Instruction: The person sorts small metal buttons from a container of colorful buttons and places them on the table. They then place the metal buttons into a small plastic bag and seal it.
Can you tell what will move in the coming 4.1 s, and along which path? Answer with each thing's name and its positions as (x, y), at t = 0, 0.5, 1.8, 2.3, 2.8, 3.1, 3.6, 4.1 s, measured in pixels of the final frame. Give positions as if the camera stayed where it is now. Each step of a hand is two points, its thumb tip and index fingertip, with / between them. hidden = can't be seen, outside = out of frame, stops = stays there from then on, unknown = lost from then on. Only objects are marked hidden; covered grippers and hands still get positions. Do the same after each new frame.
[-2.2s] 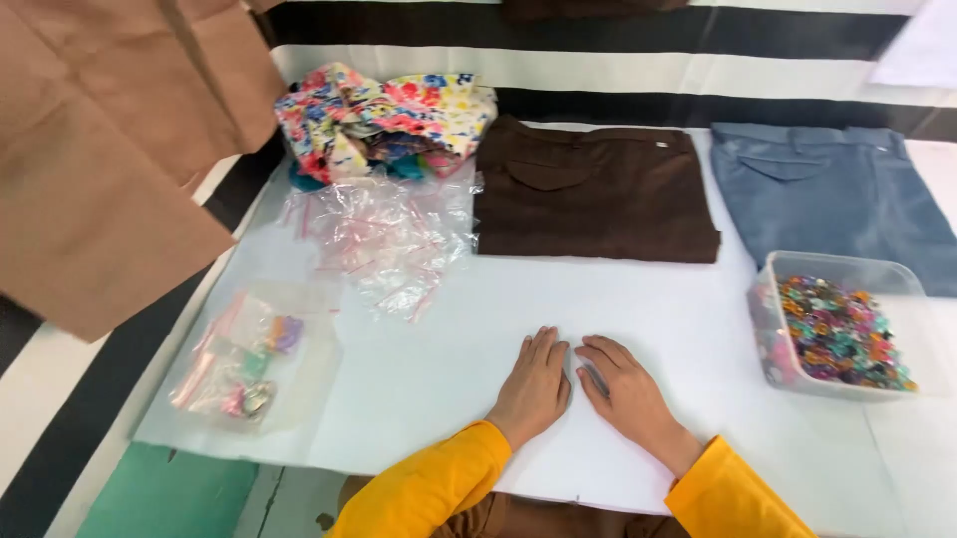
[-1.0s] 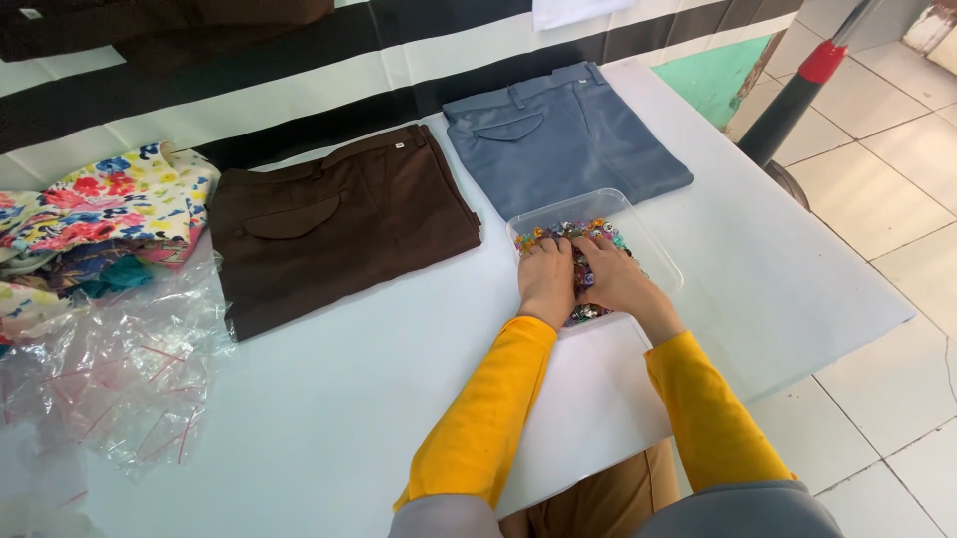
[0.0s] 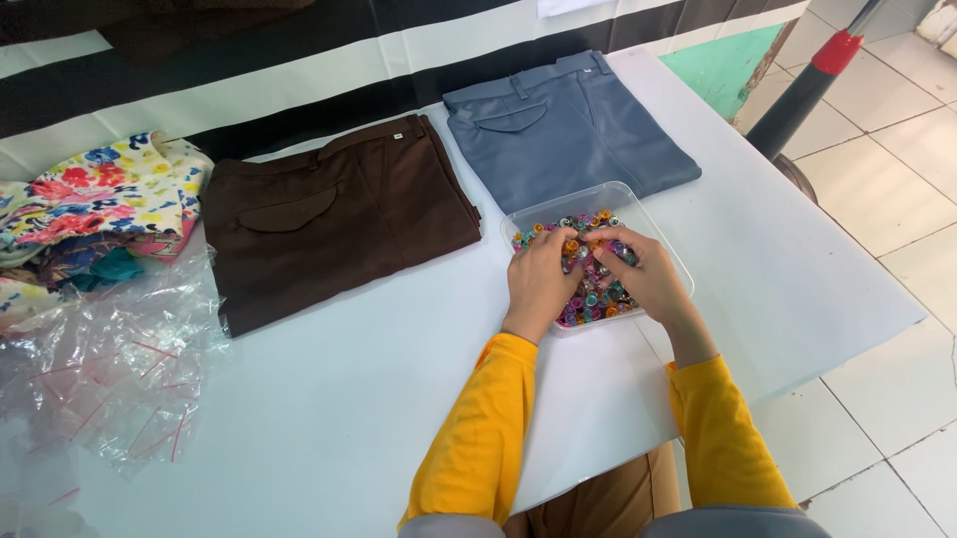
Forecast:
left hand: (576, 266)/(574, 234) (598, 297)/(565, 235) (579, 259)/(581, 234) (585, 258)/(596, 221) (599, 248)/(607, 237) (559, 228)/(567, 218) (553, 242)/(563, 228) (554, 242)/(558, 229)
right hand: (598, 249)/(587, 234) (614, 223)/(604, 215) (598, 245)/(582, 238) (612, 225)/(597, 216) (605, 255)/(591, 257) (606, 253)/(596, 239) (583, 269)/(572, 251) (570, 269)/(559, 258)

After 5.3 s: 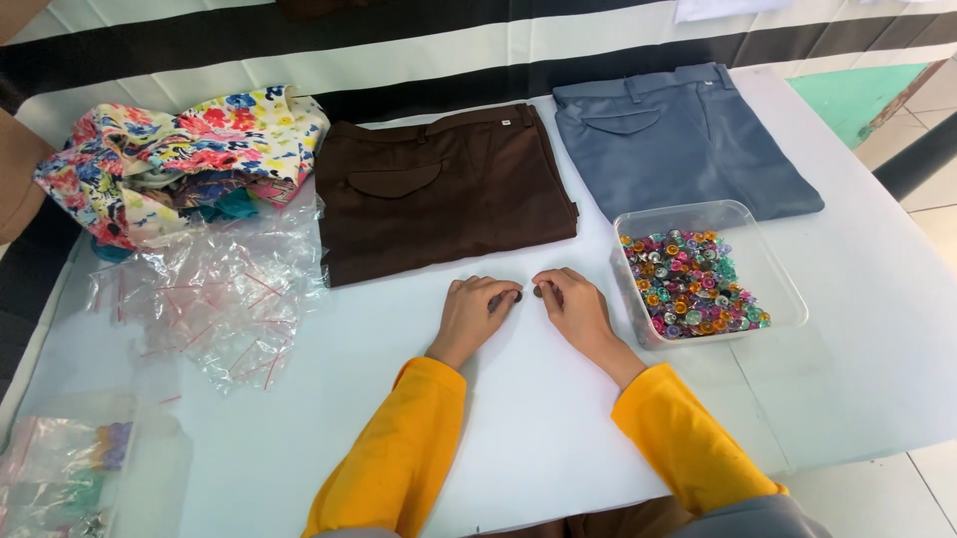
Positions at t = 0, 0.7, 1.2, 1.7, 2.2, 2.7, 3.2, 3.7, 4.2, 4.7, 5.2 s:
clear plastic container of colorful buttons: (707, 273) (707, 273) (707, 273) (707, 273) (707, 273) (707, 273) (707, 273) (702, 272) (698, 291) stops
left hand: (514, 294)/(519, 291) (514, 292)/(512, 276) (512, 297)/(511, 290) (504, 301)/(503, 291) (517, 297)/(515, 281) (677, 320)/(672, 288) (655, 286)/(656, 264) (665, 288)/(669, 259) (672, 324)/(659, 298) (663, 312)/(657, 295) (688, 322)/(689, 260)
right hand: (543, 284)/(536, 284) (550, 283)/(541, 272) (543, 291)/(537, 284) (543, 291)/(539, 284) (549, 302)/(541, 288) (682, 322)/(692, 258) (666, 306)/(674, 251) (689, 291)/(694, 255) (682, 317)/(676, 283) (694, 287)/(675, 277) (704, 266)/(697, 262)

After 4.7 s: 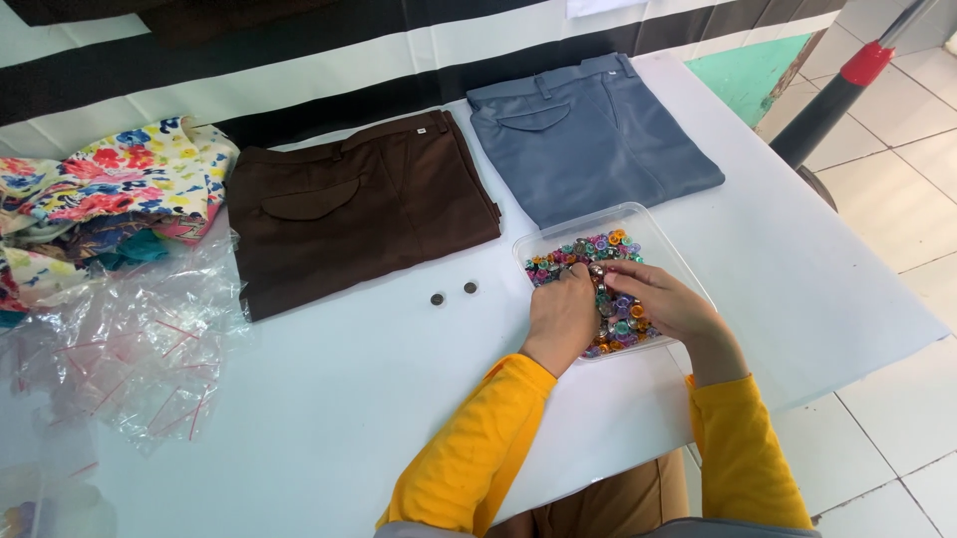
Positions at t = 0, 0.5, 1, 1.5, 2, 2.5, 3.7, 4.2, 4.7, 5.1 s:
small dark metal button: hidden hidden hidden hidden hidden (379, 321) (352, 320) stops
small dark metal button: hidden (615, 256) (618, 263) (622, 261) (503, 293) (399, 322) (401, 314) (397, 313) (393, 313) (389, 312)
left hand: (586, 302)/(579, 286) (605, 310)/(597, 250) (602, 271)/(612, 260) (603, 272)/(612, 263) (527, 284)/(531, 279) (371, 325)/(377, 319) (353, 327)/(353, 317) (359, 333)/(356, 325) stops
right hand: (606, 275)/(591, 267) (613, 254)/(608, 250) (612, 269)/(599, 265) (622, 259)/(602, 270) (562, 270)/(545, 269) (400, 330)/(401, 335) (400, 330)/(396, 317) (396, 322)/(391, 317) stops

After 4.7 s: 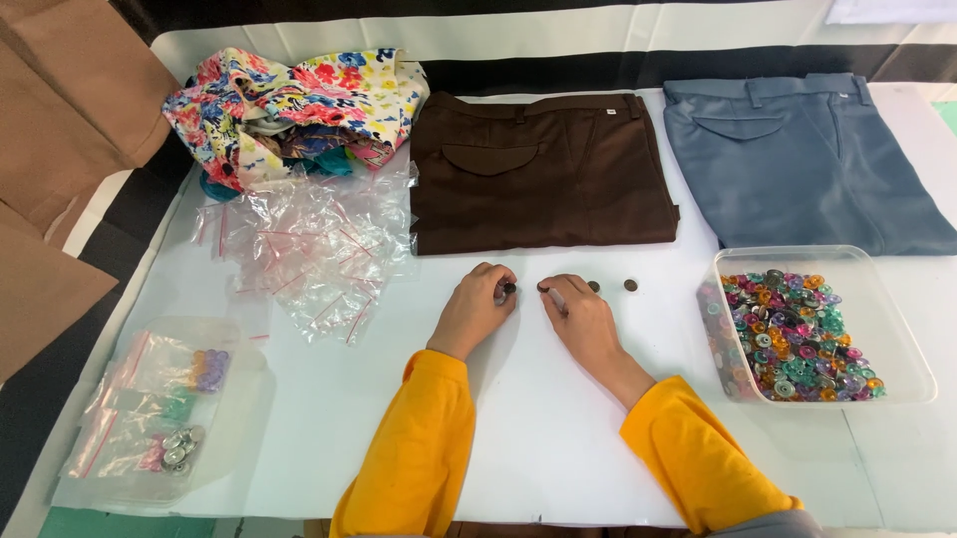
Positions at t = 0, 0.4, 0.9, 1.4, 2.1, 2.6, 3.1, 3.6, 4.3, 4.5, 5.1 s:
left hand: (511, 298)/(511, 286) (517, 303)/(512, 284) (514, 301)/(507, 272) (510, 296)/(509, 279) (506, 300)/(506, 279) (501, 298)/(503, 280) (504, 299)/(504, 270) (663, 358)/(684, 337) (757, 318)/(753, 303) (761, 313)/(755, 308) (803, 310)/(798, 302)
right hand: (549, 296)/(544, 289) (546, 298)/(544, 288) (593, 297)/(591, 275) (585, 293)/(581, 282) (624, 298)/(616, 269) (624, 289)/(615, 273) (621, 303)/(618, 270) (717, 359)/(715, 319) (772, 347)/(771, 305) (790, 335)/(781, 303) (823, 329)/(810, 313)

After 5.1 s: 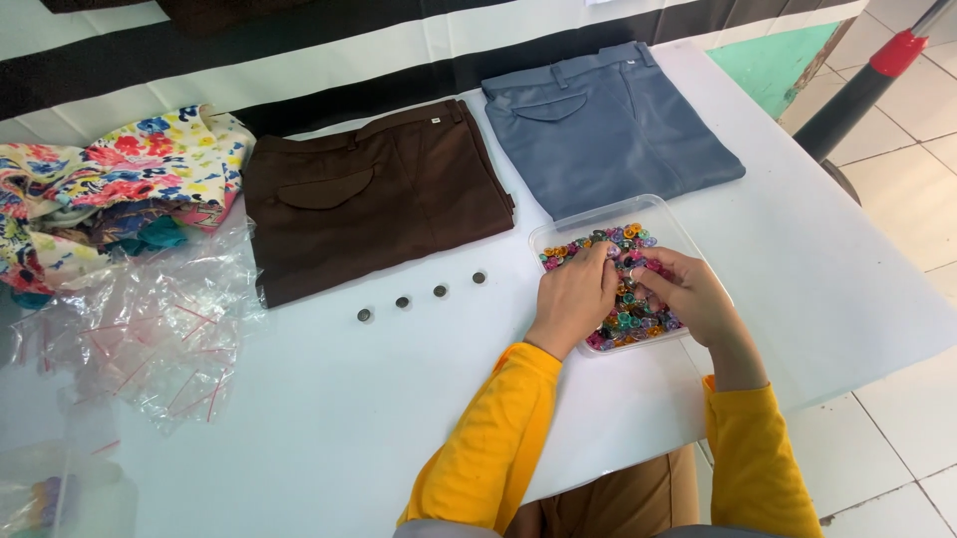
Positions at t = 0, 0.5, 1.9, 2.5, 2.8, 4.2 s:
left hand: (611, 262)/(611, 255) (613, 259)/(619, 249) (625, 268)/(621, 256) (607, 272)/(615, 250) (624, 308)/(616, 254) (633, 270)/(626, 246)
right hand: (638, 273)/(627, 261) (642, 267)/(626, 261) (631, 282)/(640, 262) (634, 276)/(642, 268) (638, 277)/(648, 265) (642, 262)/(643, 251)

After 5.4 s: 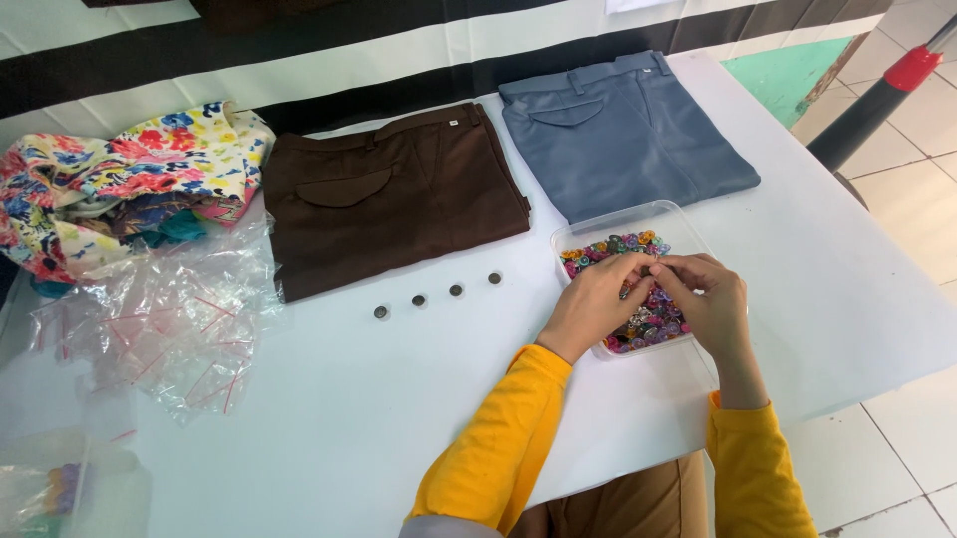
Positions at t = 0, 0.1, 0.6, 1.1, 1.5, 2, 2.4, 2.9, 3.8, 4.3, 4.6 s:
small dark metal button: (655, 265) (654, 261) (614, 277) (494, 304) (504, 290) stops
small dark metal button: hidden (643, 267) (584, 283) (466, 309) stops
left hand: (648, 284)/(655, 264) (647, 278)/(648, 261) (586, 294)/(587, 278) (461, 317)/(463, 313) (471, 314)/(462, 309) (465, 310)/(461, 302) (464, 312)/(454, 292) (467, 315)/(454, 293) (492, 323)/(491, 305) (627, 325)/(616, 305) (615, 291)/(608, 261)
right hand: (653, 271)/(655, 261) (653, 269)/(654, 258) (603, 286)/(617, 275) (495, 305)/(492, 305) (505, 299)/(506, 293) (507, 299)/(506, 292) (509, 302)/(508, 287) (509, 303)/(508, 285) (536, 367)/(531, 357) (629, 335)/(613, 279) (634, 312)/(615, 258)

